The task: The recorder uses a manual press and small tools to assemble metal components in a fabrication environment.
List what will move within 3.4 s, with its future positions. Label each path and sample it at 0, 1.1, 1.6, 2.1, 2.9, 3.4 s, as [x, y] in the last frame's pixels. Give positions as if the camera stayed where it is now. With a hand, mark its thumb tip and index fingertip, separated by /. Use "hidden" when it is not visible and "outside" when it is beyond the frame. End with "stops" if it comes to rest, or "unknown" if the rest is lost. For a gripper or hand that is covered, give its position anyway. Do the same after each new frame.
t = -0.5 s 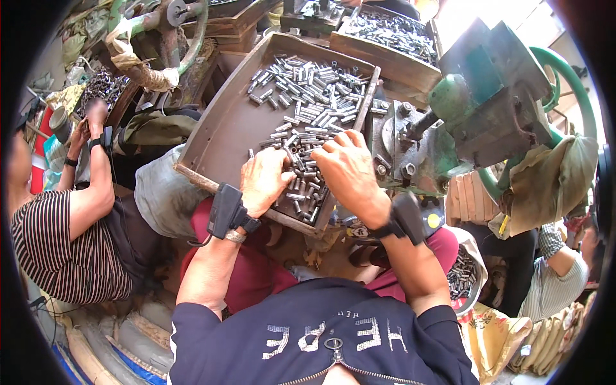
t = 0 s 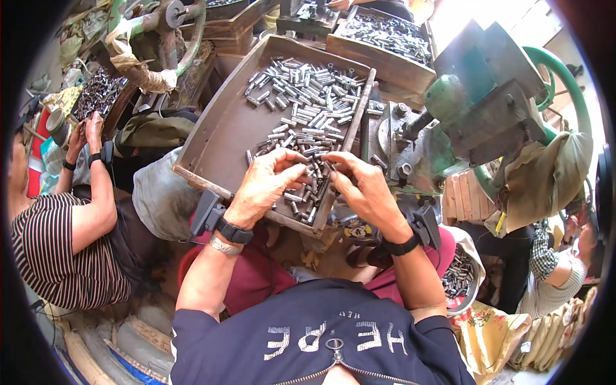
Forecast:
small silver metal sleeve: [319, 156] [344, 203] [322, 184] hidden hidden hidden
small silver metal sleeve: hidden hidden hidden hidden [345, 170] [356, 179]
small steel cylinder: hidden hidden hidden hidden [325, 183] [349, 193]
left hand: [301, 166]/[305, 161] [332, 207]/[331, 196] [309, 182]/[312, 170] [292, 151]/[293, 142] [321, 165]/[325, 162] [342, 176]/[343, 173]
right hand: [335, 177]/[331, 159] [356, 205]/[352, 199] [331, 181]/[328, 180] [317, 151]/[310, 145] [355, 175]/[356, 164] [361, 190]/[370, 178]

